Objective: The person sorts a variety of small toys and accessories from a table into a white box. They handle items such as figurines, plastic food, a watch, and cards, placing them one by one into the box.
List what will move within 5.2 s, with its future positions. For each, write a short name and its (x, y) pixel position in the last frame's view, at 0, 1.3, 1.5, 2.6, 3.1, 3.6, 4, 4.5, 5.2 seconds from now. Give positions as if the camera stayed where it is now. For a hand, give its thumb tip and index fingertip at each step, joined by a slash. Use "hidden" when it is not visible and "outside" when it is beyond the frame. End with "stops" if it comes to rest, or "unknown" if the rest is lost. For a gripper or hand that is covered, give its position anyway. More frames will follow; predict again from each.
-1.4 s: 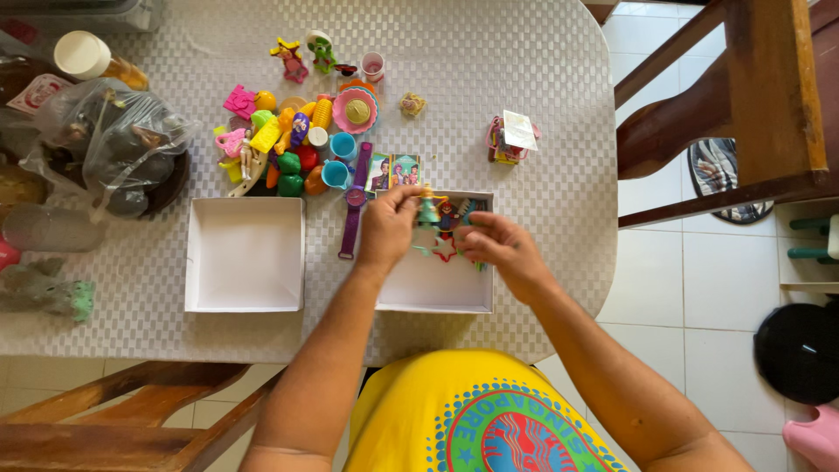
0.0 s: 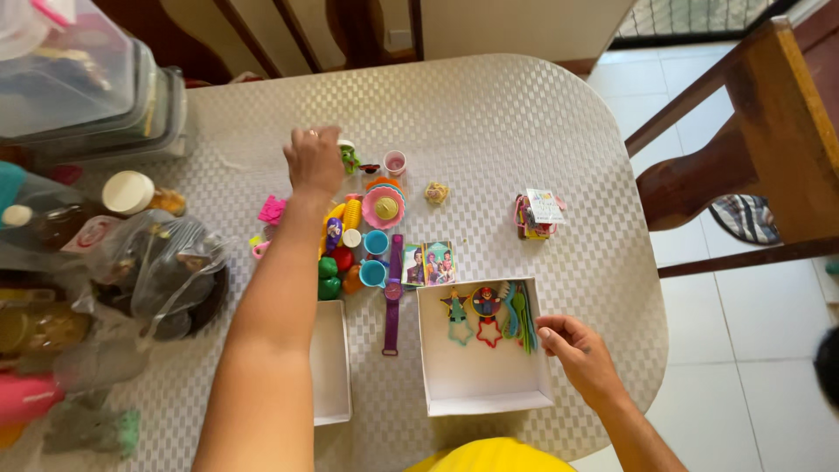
green Yoshi figure keychain: (347, 157) (504, 348) (497, 346) (468, 354) hidden hidden hidden (437, 307) (437, 307)
pink princess figure keychain: (317, 181) (317, 181) (317, 181) (317, 181) (317, 181) (317, 181) (317, 181) (317, 181) (336, 172)
left hand: (331, 146)/(339, 133) (498, 348)/(496, 337) (491, 344)/(490, 337) (491, 386)/(469, 353) (440, 318)/(436, 311) (447, 317)/(442, 313) (453, 317)/(455, 306) (362, 238)/(364, 227) (328, 169)/(322, 154)
right hand: (545, 330)/(536, 324) (511, 381)/(492, 348) (508, 392)/(491, 365) (476, 369)/(467, 354) (519, 322)/(506, 305) (532, 336)/(521, 316) (530, 335)/(520, 316) (538, 336)/(527, 324) (551, 326)/(539, 318)

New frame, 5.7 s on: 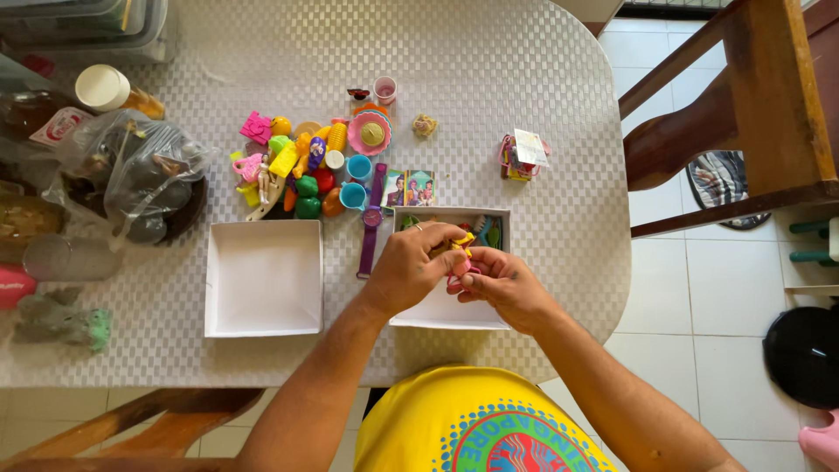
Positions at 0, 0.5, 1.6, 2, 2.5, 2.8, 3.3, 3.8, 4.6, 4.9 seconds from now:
pink princess figure keychain: (460, 257) (461, 281) (449, 233) stops
small cream doll: (266, 181) (266, 181) (266, 181) (266, 181) (266, 181) (266, 181) (266, 181) (268, 177) (426, 245) (429, 242)
left hand: (461, 253)/(462, 234) (454, 269)/(457, 256) (448, 251)/(436, 236) (436, 249)/(435, 243) (434, 251)/(434, 245) (436, 249)/(436, 246) (363, 223)/(360, 227) (264, 174)/(258, 175) (420, 255)/(415, 256) (423, 248)/(423, 246)
right hand: (466, 274)/(455, 264) (465, 308)/(457, 294) (503, 249)/(499, 231) (486, 253)/(482, 232) (465, 252)/(466, 226) (465, 255)/(469, 227) (514, 270)/(523, 247) (511, 270)/(518, 253) (502, 267)/(507, 247) (505, 267)/(508, 246)

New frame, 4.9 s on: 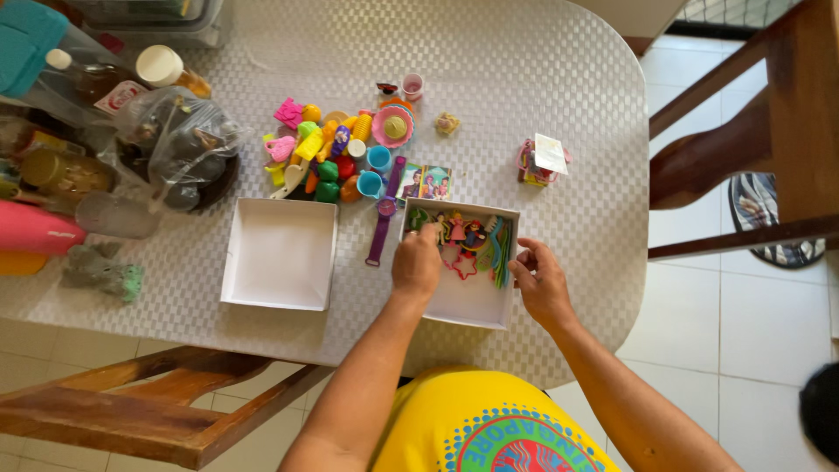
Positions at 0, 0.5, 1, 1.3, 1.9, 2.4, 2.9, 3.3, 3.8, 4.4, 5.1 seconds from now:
flat yellow rectangular toy: (309, 146) (309, 146) (313, 140) (298, 142) (290, 143) (252, 117) (314, 109) (297, 98) (488, 286) (478, 274) (485, 286)
pink plastic food toy: (279, 148) (279, 148) hidden hidden hidden (274, 134) (292, 124) (309, 116) (478, 300) (467, 303) (467, 303)
light green toy vegetable: (308, 130) (308, 130) (308, 130) (308, 130) (308, 130) (308, 130) (313, 120) (317, 112) (488, 300) stops
left hand: (432, 236)/(433, 234) (433, 236)/(434, 236) (315, 141)/(297, 127) (296, 148)/(286, 135) (293, 152)/(278, 139) (272, 125)/(273, 125) (324, 129)/(308, 115) (319, 121)/(302, 109) (484, 313)/(477, 292) (469, 288)/(467, 278) (472, 287)/(477, 282)

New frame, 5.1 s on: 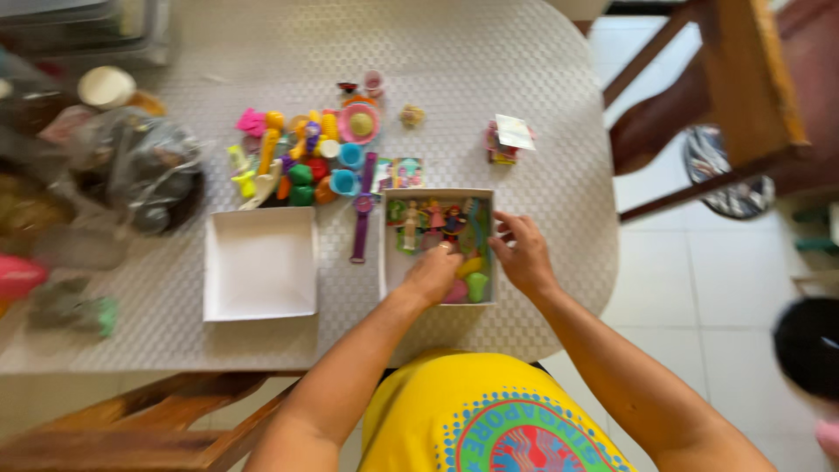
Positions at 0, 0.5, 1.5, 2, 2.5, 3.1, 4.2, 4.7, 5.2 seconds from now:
flat yellow rectangular toy: (469, 267) (470, 259) (452, 256) stops
purple toy eggplant: (312, 138) (312, 138) (323, 130) (383, 147) (475, 281) (476, 290) stops
orange toy chicken piece: (299, 135) (299, 135) hidden hidden (474, 261) (472, 266) (463, 270) stops
dark green toy vegetable: (300, 174) (300, 174) (300, 174) (300, 174) (300, 174) (300, 174) hidden (469, 233) (467, 243)
left hand: (457, 270)/(461, 264) (455, 263)/(459, 259) (320, 139)/(321, 116) (381, 165)/(386, 138) (468, 274)/(482, 256) (466, 260)/(471, 254) (313, 168)/(305, 143) (471, 247)/(465, 226) (333, 143)/(332, 141)

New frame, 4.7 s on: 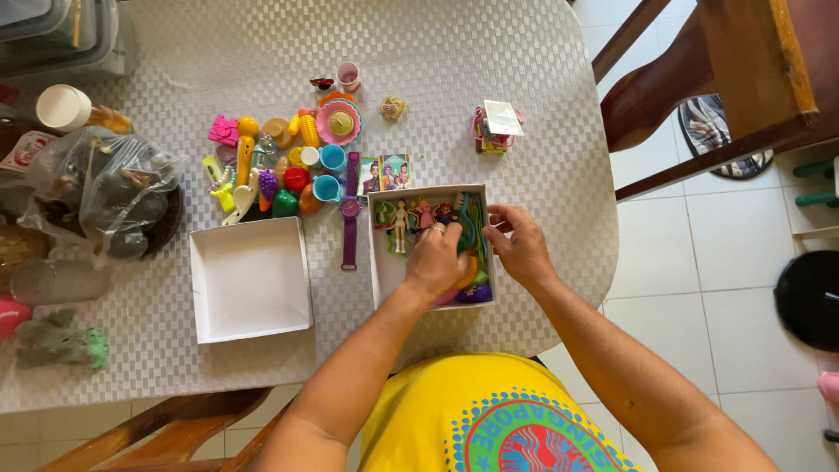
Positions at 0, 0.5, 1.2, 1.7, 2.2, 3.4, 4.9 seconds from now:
yellow toy corn cob: (308, 130) (308, 130) (305, 114) (447, 244) stops
left hand: (467, 255)/(459, 234) (310, 157)/(310, 154) (313, 124)/(292, 110) (446, 258)/(435, 243) (448, 256)/(434, 249) (296, 157)/(304, 149) (276, 180)/(267, 176)

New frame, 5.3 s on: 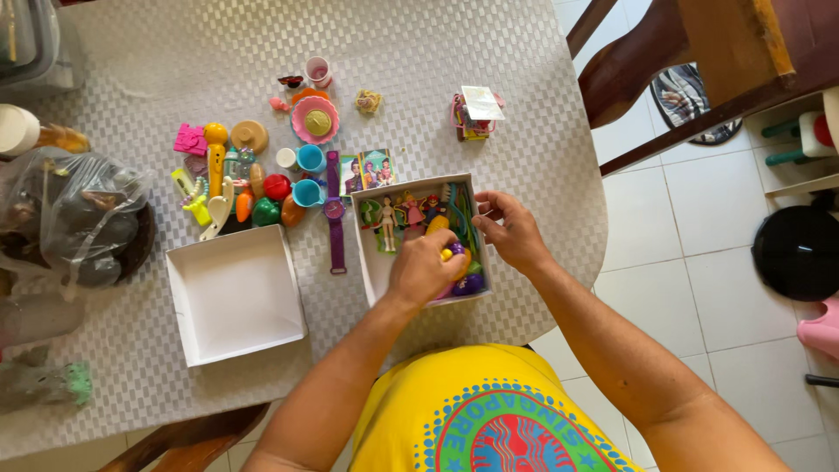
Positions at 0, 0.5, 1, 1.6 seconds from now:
purple toy grapes: (456, 249) (481, 258) stops
left hand: (463, 255)/(456, 240) (455, 261)/(455, 231) (451, 257)/(456, 234) (312, 206)/(281, 161)

